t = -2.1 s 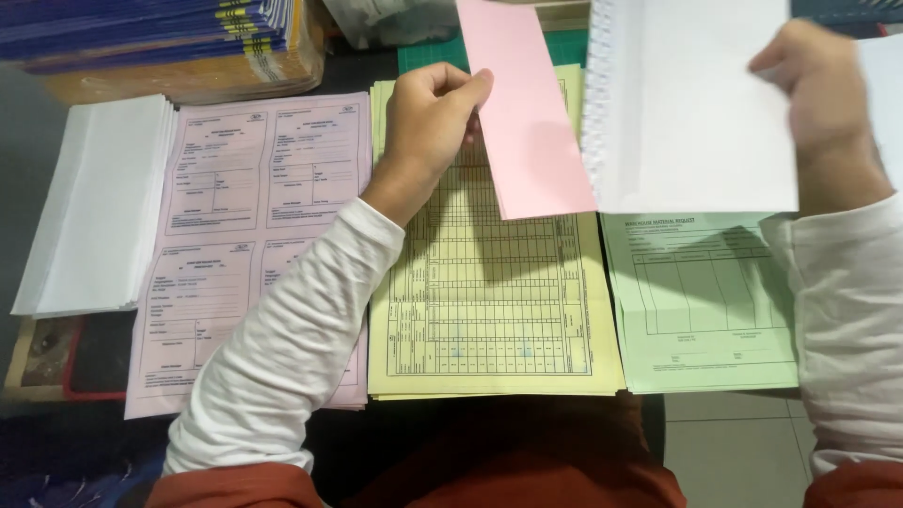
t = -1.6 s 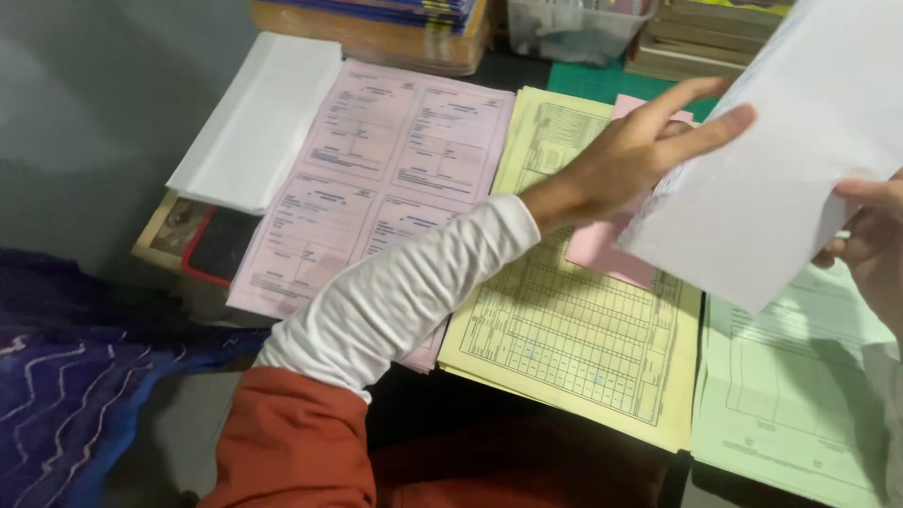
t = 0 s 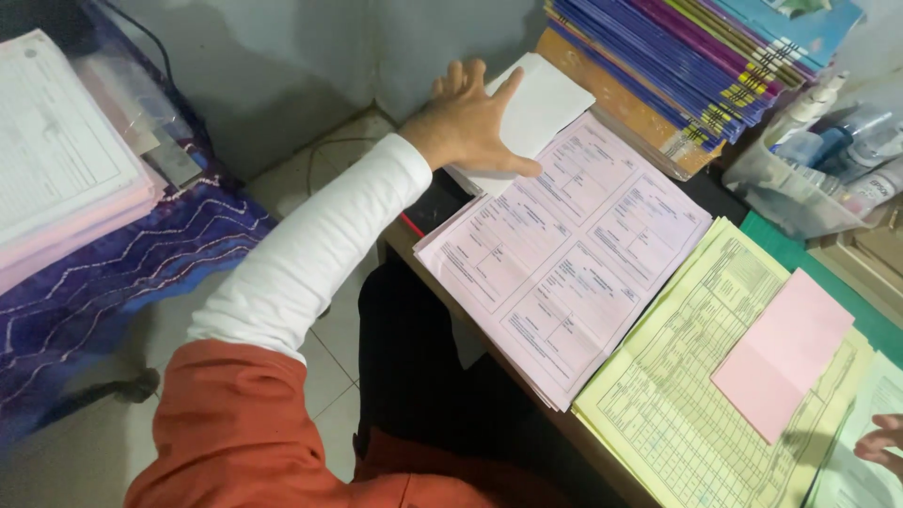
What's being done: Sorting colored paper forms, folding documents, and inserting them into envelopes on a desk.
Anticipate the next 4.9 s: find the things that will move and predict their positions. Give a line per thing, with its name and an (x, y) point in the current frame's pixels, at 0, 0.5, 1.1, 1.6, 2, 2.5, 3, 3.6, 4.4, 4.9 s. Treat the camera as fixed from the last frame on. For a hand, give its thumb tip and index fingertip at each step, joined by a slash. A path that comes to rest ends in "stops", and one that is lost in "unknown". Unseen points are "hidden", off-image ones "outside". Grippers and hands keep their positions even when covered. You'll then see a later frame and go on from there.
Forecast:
pink paper sheet: (783, 354) (783, 354) (783, 354) (814, 337) (824, 325) outside (854, 409) (870, 428) outside outside
white envelope: (525, 120) (522, 123) (497, 119) stops
left hand: (540, 176)/(518, 66) (531, 172)/(538, 96) (737, 403)/(810, 374) (813, 377)/(805, 376) (840, 334)/(846, 331) (835, 459)/(856, 455) (845, 400)/(853, 375) (857, 449)/(868, 436) (736, 404)/(808, 361) (780, 398)/(836, 348)

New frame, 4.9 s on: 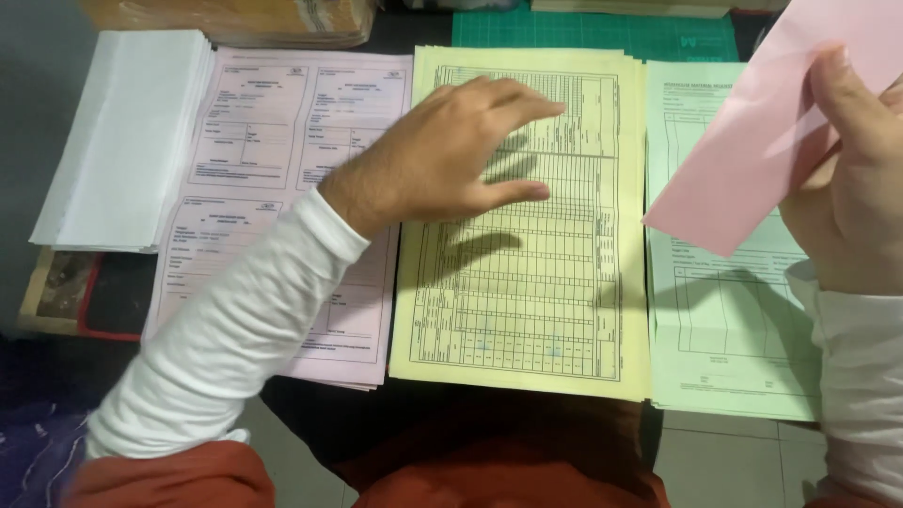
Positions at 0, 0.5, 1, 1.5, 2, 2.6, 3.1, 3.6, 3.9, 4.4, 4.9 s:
pink paper sheet: (769, 120) (755, 129) (673, 143) (662, 194) (665, 137) (528, 155) (508, 177) (451, 179) (278, 173) (322, 295) (238, 267)
left hand: (544, 199)/(561, 106) (563, 112)/(554, 43) (620, 190)/(637, 124) (619, 273)/(621, 247) (540, 103)/(527, 103) (325, 161)/(308, 127) (267, 212)/(240, 143) (254, 203)/(247, 186) (77, 275)/(100, 299) (358, 474)/(366, 459) (257, 375)/(280, 355)
right hand: (827, 48)/(821, 29) (814, 61)/(776, 50) (698, 154)/(673, 100) (612, 265)/(650, 118) (732, 141)/(726, 115) (686, 149)/(667, 125) (696, 139)/(684, 138) (748, 85)/(709, 107) (775, 80)/(689, 56) (726, 117)/(671, 97) (427, 286)/(388, 217)

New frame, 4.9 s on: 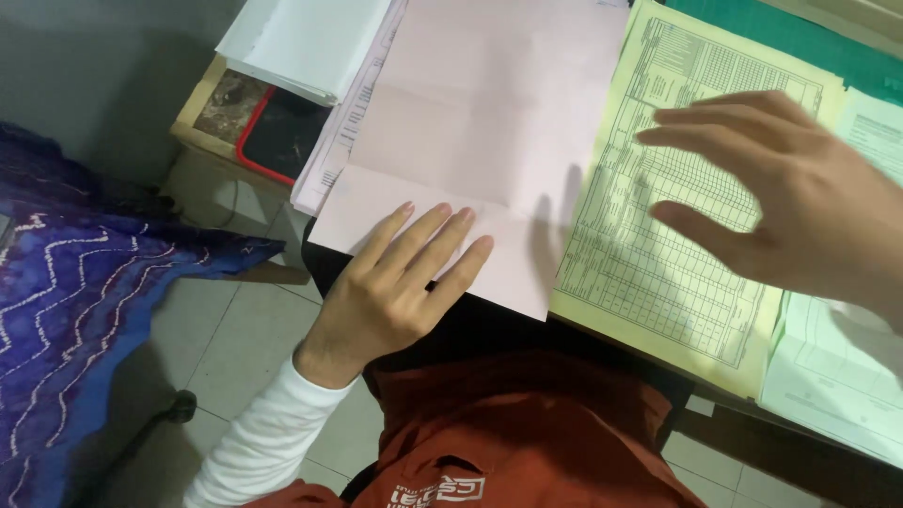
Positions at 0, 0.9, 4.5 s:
pink paper sheet: (473, 141) (467, 135) (474, 102)
left hand: (454, 251)/(485, 240) (410, 198)/(382, 139) (558, 257)/(531, 177)
right hand: (655, 220)/(638, 142) (502, 151)/(487, 65) (826, 112)/(856, 130)

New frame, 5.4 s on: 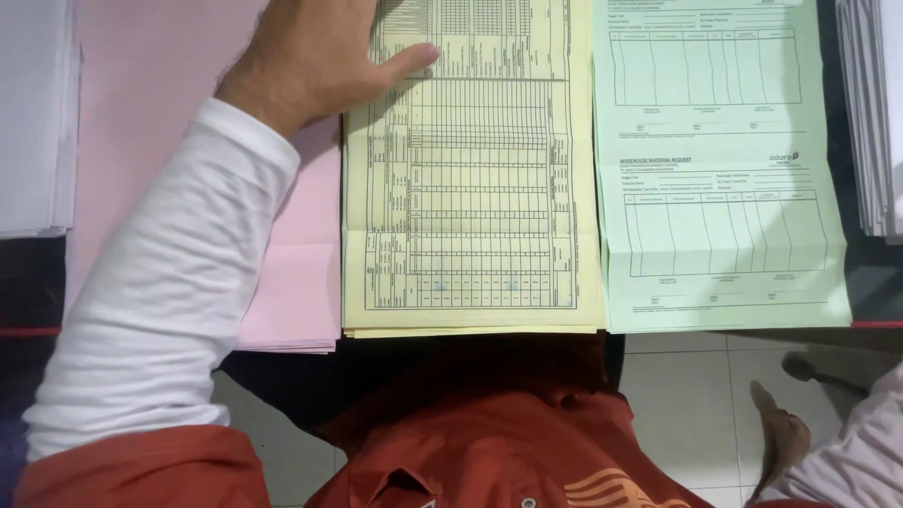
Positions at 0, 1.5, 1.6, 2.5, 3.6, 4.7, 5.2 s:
white envelope: hidden (647, 139) (594, 195) (445, 206) (526, 185) (342, 176) outside
green checklist form: hidden hidden hidden hidden (386, 184) hidden (428, 219)
left hand: (432, 57)/(389, 1) (534, 171)/(516, 20) (537, 242)/(584, 124) (322, 219)/(335, 173) (326, 210)/(325, 227) (411, 305)/(268, 239) (33, 152)/outside
right hand: (787, 358)/(791, 348) (678, 250)/(667, 245) (642, 101)/(627, 95) (516, 192)/(519, 213) (564, 167)/(564, 163) (414, 178)/(464, 205) (493, 174)/(444, 100)

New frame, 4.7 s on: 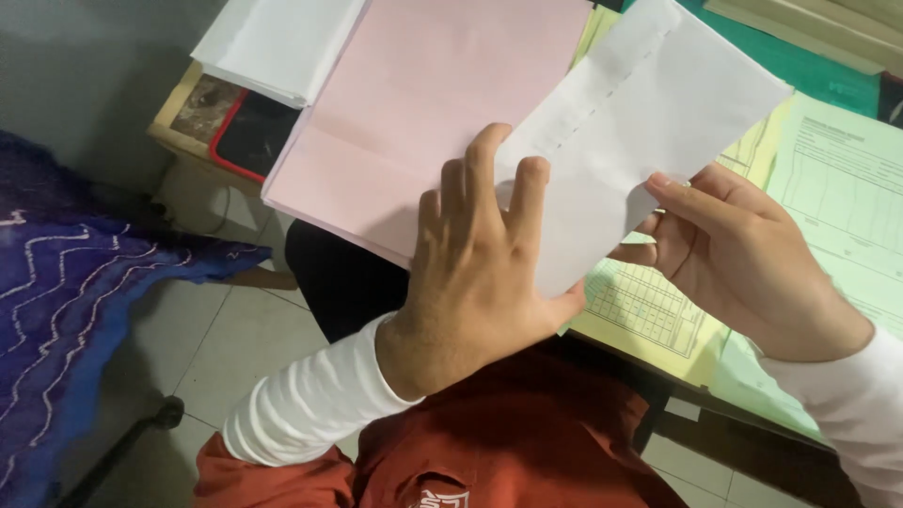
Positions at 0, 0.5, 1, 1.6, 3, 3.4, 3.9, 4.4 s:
white envelope: (621, 148) (287, 10) outside (287, 23) stops
green checklist form: hidden (593, 226) (593, 226) (593, 226) (655, 320) (637, 285) (651, 272) (625, 244)
left hand: (584, 285)/(533, 173) (321, 37)/outside (346, 52)/outside (509, 246)/(519, 153) (607, 349)/(588, 284) (555, 304)/(537, 257) (482, 265)/(449, 218) (443, 240)/(407, 199)
right hand: (656, 178)/(698, 216) (704, 206)/(679, 130) (771, 192)/(718, 194) (642, 296)/(625, 250) (680, 358)/(606, 310) (654, 378)/(687, 328) (786, 364)/(771, 341) (782, 325)/(739, 241)

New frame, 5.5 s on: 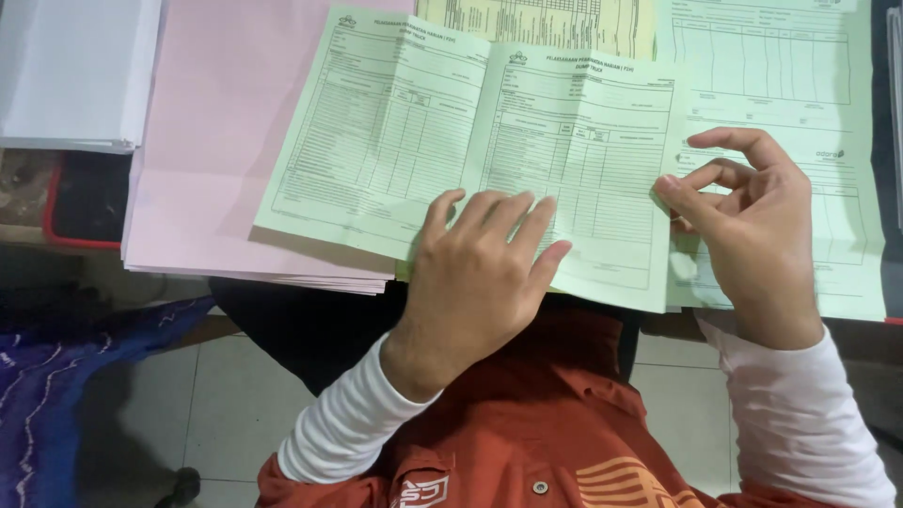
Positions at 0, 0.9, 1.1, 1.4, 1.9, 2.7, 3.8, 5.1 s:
green checklist form: (473, 155) (471, 151) (463, 151) (457, 153) (456, 158) (444, 166) (431, 169) (484, 149)
left hand: (564, 249)/(544, 206) (557, 305)/(547, 237) (536, 247)/(539, 249) (524, 269)/(523, 270) (510, 314)/(469, 232) (453, 295)/(380, 221) (448, 312)/(369, 234) (418, 277)/(384, 221)
right hand: (658, 182)/(688, 147) (590, 145)/(557, 119) (587, 105)/(567, 83) (581, 98)/(570, 83) (524, 141)/(535, 90) (483, 93)/(481, 76) (403, 38)/(404, 35) (654, 74)/(675, 60)

